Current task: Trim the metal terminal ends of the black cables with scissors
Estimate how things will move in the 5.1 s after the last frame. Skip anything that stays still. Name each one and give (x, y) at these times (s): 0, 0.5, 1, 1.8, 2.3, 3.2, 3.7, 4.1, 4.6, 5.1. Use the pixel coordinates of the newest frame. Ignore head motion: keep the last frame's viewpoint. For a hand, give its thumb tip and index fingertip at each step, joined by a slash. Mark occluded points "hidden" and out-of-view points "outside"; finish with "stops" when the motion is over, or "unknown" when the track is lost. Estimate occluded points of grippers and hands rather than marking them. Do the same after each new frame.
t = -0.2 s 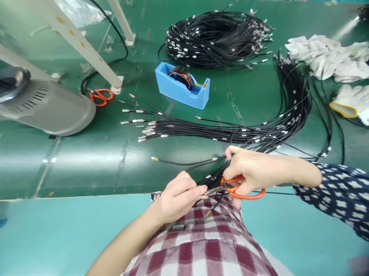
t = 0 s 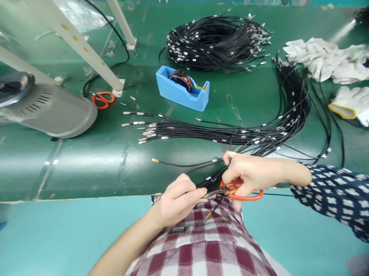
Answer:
orange-handled scissors: (229, 189) (227, 184) (226, 186) (224, 184) (224, 186) (224, 186) (218, 148) (209, 147) (214, 157) (216, 155)
black cable with metal terminal: (202, 199) (191, 190) (192, 195) (190, 194) (191, 194) (192, 195) (189, 168) (188, 167) (197, 167) (195, 167)
left hand: (202, 195)/(209, 191) (204, 189)/(204, 187) (203, 193)/(204, 192) (200, 192)/(203, 191) (200, 193)/(202, 191) (201, 194)/(203, 192) (191, 170)/(189, 176) (191, 169)/(193, 163) (196, 167)/(199, 169) (200, 168)/(201, 168)
right hand: (231, 199)/(246, 183) (224, 182)/(238, 182) (225, 182)/(238, 182) (222, 180)/(235, 180) (222, 184)/(235, 181) (222, 180)/(236, 180) (202, 167)/(210, 162) (194, 167)/(204, 161) (201, 170)/(209, 165) (203, 168)/(213, 164)

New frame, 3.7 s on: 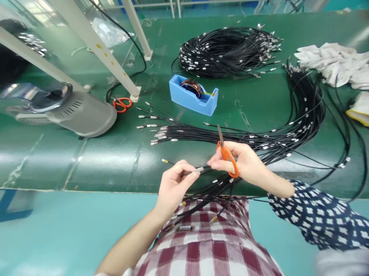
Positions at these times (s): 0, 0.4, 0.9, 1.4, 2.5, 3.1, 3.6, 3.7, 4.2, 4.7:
orange-handled scissors: (225, 153) (217, 151) (221, 160) (223, 158) (229, 159) (221, 167) (226, 179) (226, 179) (226, 182) (225, 183)
black cable with metal terminal: (197, 170) (196, 169) (204, 170) (203, 170) (204, 167) (202, 176) (194, 172) (194, 172) (194, 174) (194, 176)
left hand: (199, 172)/(196, 178) (199, 172)/(201, 165) (203, 170)/(207, 172) (207, 171)/(208, 171) (204, 173)/(204, 167) (211, 179)/(210, 178) (204, 173)/(202, 173) (203, 174)/(202, 173) (203, 176)/(202, 175) (204, 178)/(202, 178)
right hand: (209, 170)/(217, 165) (202, 169)/(211, 164) (208, 172)/(216, 169) (210, 171)/(220, 168) (216, 174)/(224, 166) (210, 191)/(216, 176) (217, 189)/(235, 180) (217, 190)/(235, 181) (217, 185)/(234, 183) (222, 184)/(233, 183)

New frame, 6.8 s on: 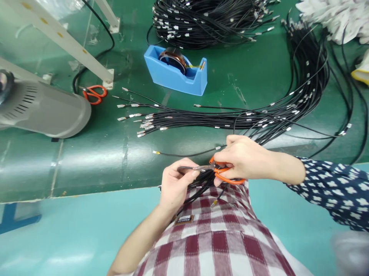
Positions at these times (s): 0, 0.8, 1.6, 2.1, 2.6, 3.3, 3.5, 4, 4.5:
orange-handled scissors: (220, 170) (223, 172) (221, 170) (219, 171) (223, 171) (220, 172) (219, 171) (224, 163) (223, 169)
black cable with metal terminal: (189, 168) (191, 171) (192, 171) (193, 175) (189, 169) (188, 169) (187, 168) stops
left hand: (200, 170)/(197, 170) (204, 175)/(201, 174) (205, 177)/(202, 176) (206, 179)/(202, 178) (200, 171)/(199, 170) (199, 169)/(196, 169) stops
right hand: (215, 170)/(230, 167) (216, 174)/(230, 169) (218, 171)/(229, 167) (215, 171)/(228, 166) (213, 180)/(229, 168) (212, 176)/(231, 171) stops

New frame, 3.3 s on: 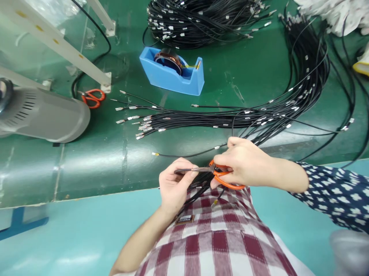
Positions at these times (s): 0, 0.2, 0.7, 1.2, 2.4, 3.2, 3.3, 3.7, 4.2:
orange-handled scissors: (219, 172) (218, 171) (222, 163) (221, 169) (223, 169) (225, 171) stops
right hand: (211, 176)/(229, 171) (211, 173)/(228, 171) (210, 174)/(229, 163) (213, 174)/(233, 167) (216, 173)/(237, 168) (215, 180)/(238, 173) (215, 185)/(237, 176) (217, 176)/(238, 169) (219, 173)/(241, 169)

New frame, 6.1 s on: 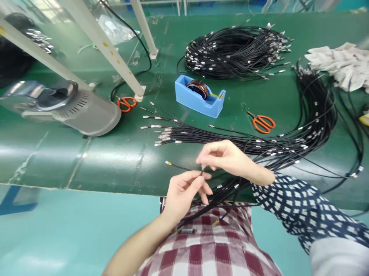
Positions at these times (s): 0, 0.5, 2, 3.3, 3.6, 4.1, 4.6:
orange-handled scissors: (261, 122) (261, 122) (266, 117) (238, 179) (238, 180) stops
left hand: (204, 176)/(210, 178) (203, 175)/(206, 184) (207, 170)/(210, 167) (208, 178)/(212, 178) (207, 178)/(211, 179) stops
right hand: (198, 162)/(197, 165) (197, 171)/(201, 176) (266, 122)/(261, 125) (235, 178)/(247, 179) (234, 177)/(248, 180) (233, 181)/(246, 181) (231, 183)/(248, 182)

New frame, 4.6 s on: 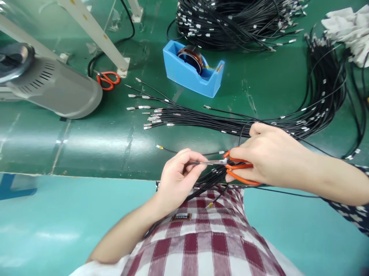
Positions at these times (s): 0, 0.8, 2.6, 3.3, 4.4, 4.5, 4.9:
orange-handled scissors: (233, 165) (233, 167) (266, 100) (256, 116) (241, 167) (240, 167) (241, 173)
black cable with metal terminal: (195, 163) (195, 164) (181, 157) (180, 168) (205, 175) (205, 175) (208, 174)
left hand: (202, 164)/(205, 164) (202, 164)/(206, 166) (184, 154)/(188, 153) (193, 165)/(196, 166) (208, 174)/(213, 178) (207, 174)/(213, 178) (208, 176)/(214, 174)
right hand: (226, 166)/(244, 165) (230, 167)/(245, 167) (263, 104)/(271, 106) (244, 120)/(256, 121) (238, 165)/(261, 167) (238, 166)/(260, 168) (238, 169)/(258, 172)

